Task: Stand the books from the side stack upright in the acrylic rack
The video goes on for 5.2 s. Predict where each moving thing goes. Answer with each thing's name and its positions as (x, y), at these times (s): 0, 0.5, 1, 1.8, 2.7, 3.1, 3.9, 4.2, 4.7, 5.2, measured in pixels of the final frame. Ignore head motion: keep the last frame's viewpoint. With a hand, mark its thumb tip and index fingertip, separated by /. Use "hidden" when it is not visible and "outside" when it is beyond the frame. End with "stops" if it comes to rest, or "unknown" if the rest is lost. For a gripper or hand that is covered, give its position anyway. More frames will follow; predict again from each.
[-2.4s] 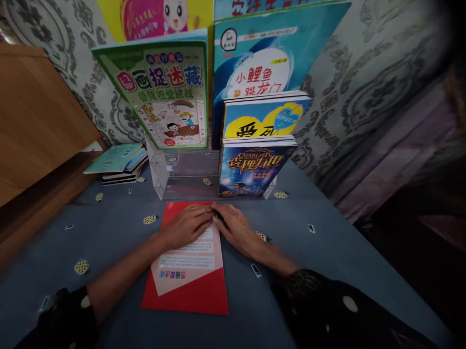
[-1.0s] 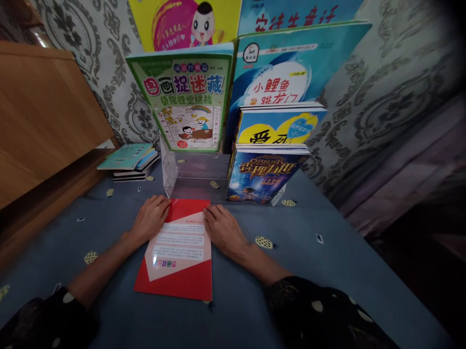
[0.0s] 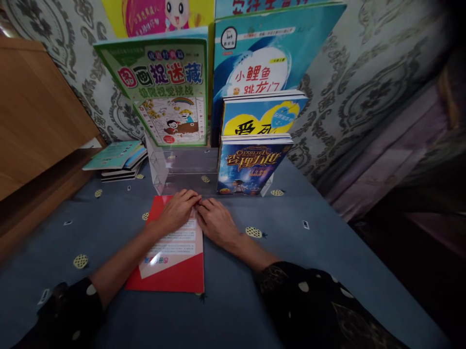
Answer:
left hand: (193, 204)/(203, 200) (190, 203)/(200, 201) (190, 216)/(204, 213) (189, 249)/(208, 250) (187, 291)/(204, 295) (186, 291)/(203, 293) (179, 305)/(199, 291) (150, 313)/(161, 276) (151, 304)/(150, 258) (154, 245)/(158, 218)
right hand: (197, 212)/(194, 208) (200, 209)/(196, 198) (201, 208)/(196, 199) (198, 212)/(196, 200) (197, 222)/(193, 211) (161, 230)/(156, 217) (141, 262)/(131, 259) (155, 271)/(145, 252) (162, 304)/(153, 265) (162, 305)/(154, 265)

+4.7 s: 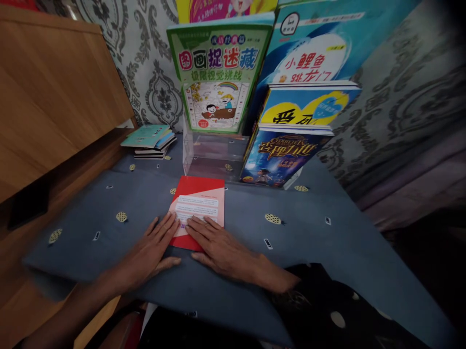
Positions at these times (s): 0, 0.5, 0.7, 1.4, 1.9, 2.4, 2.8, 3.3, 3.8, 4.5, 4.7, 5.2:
red picture puzzle book: (197, 210) (197, 212) (197, 212) (200, 211) (197, 210) (197, 227) (194, 265) (200, 223) (218, 204) (211, 221) stops
left hand: (179, 257)/(181, 222) (182, 214)/(186, 193) (177, 220)/(183, 195) (196, 299)/(217, 249) (214, 297)/(234, 250) (187, 283)/(195, 233) (165, 291)/(193, 283) (186, 225)/(194, 195) (197, 148)/(201, 156) (201, 195)/(202, 185) (199, 195)/(199, 184) (203, 193)/(203, 182)
right hand: (190, 257)/(182, 228) (191, 257)/(183, 228) (191, 257)/(183, 228) (217, 206)/(200, 201) (212, 202)/(208, 189) (217, 216)/(211, 200) (229, 283)/(218, 245) (241, 244)/(227, 236) (249, 214)/(242, 228) (241, 224)/(234, 212) (241, 225)/(233, 209) (242, 227)/(233, 209)

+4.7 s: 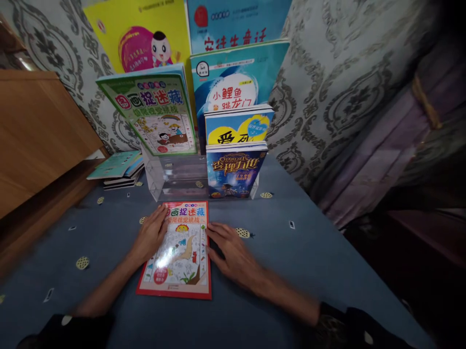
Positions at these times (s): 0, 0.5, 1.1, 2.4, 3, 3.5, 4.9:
left hand: (167, 221)/(169, 208) (172, 218)/(172, 206) (204, 217)/(211, 206) (202, 246)/(214, 243) (194, 300)/(216, 299) (191, 298)/(208, 295) (120, 301)/(143, 285)
right hand: (207, 247)/(200, 231) (208, 249)/(199, 231) (207, 252)/(200, 231) (204, 215)/(201, 205) (202, 219)/(199, 211) (170, 225)/(164, 216) (173, 218)/(169, 210)

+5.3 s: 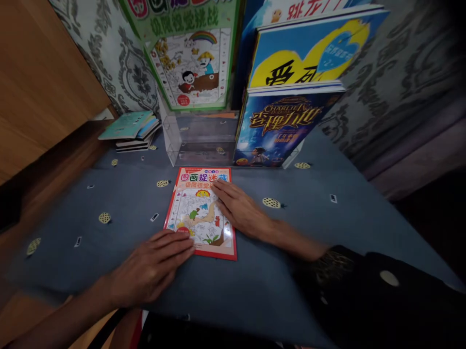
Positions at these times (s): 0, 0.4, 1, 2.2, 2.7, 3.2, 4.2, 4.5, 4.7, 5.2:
red picture puzzle book: (201, 209) (202, 208) (202, 211) (202, 211) (203, 214) (197, 197) (165, 12) outside outside (184, 35)
left hand: (175, 262)/(200, 250) (214, 256)/(228, 244) (202, 184)/(205, 174) (180, 177)/(177, 171) (174, 171)/(182, 178) (150, 148)/(170, 148) unknown
right hand: (216, 201)/(207, 187) (224, 210)/(214, 194) (229, 217)/(219, 199) (229, 220)/(218, 201) (231, 219)/(230, 187) (235, 186)/(226, 161) (233, 62)/(226, 67) outside (234, 4)/(224, 10) (230, 24)/outside

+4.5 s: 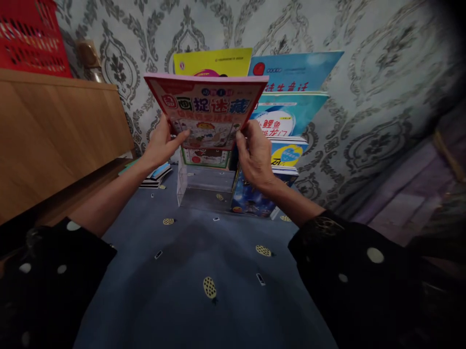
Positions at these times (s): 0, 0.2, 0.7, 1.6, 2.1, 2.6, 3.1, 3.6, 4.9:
red picture puzzle book: (207, 118) (208, 123) (207, 134) stops
teal Journey to the West book: (128, 169) (128, 169) (128, 169) (128, 169) (128, 169) (128, 169) (141, 164) hidden (141, 181)
left hand: (191, 130)/(179, 112) (191, 135)/(183, 121) (189, 135)/(181, 131) (184, 135)/(185, 135) (184, 134)/(186, 134) (179, 139)/(184, 133) (150, 180)/(148, 173) unknown
right hand: (236, 131)/(230, 129) (235, 135)/(230, 133) (232, 137)/(228, 122) (218, 149)/(230, 127) (217, 151)/(228, 128) (217, 157)/(227, 138) (210, 220)/(201, 203) (206, 247)/(197, 236) (203, 250)/(195, 243)

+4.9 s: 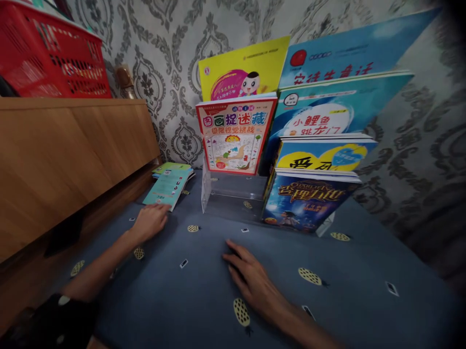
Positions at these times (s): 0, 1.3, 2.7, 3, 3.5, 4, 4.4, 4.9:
teal Journey to the West book: (167, 188) (168, 233) (232, 284) (233, 283) stops
left hand: (165, 215)/(170, 209) (166, 212)/(166, 203) (221, 254)/(220, 233) (230, 248)/(232, 233) (255, 254)/(258, 239) (254, 253)/(253, 238) (234, 245)/(226, 235) (257, 250)/(261, 240)
right hand: (232, 267)/(221, 257) (231, 266)/(220, 257) (262, 266)/(256, 244) (260, 263)/(255, 240) (258, 257)/(253, 236) (257, 253)/(253, 239) (255, 253)/(253, 240) (272, 253)/(265, 226)

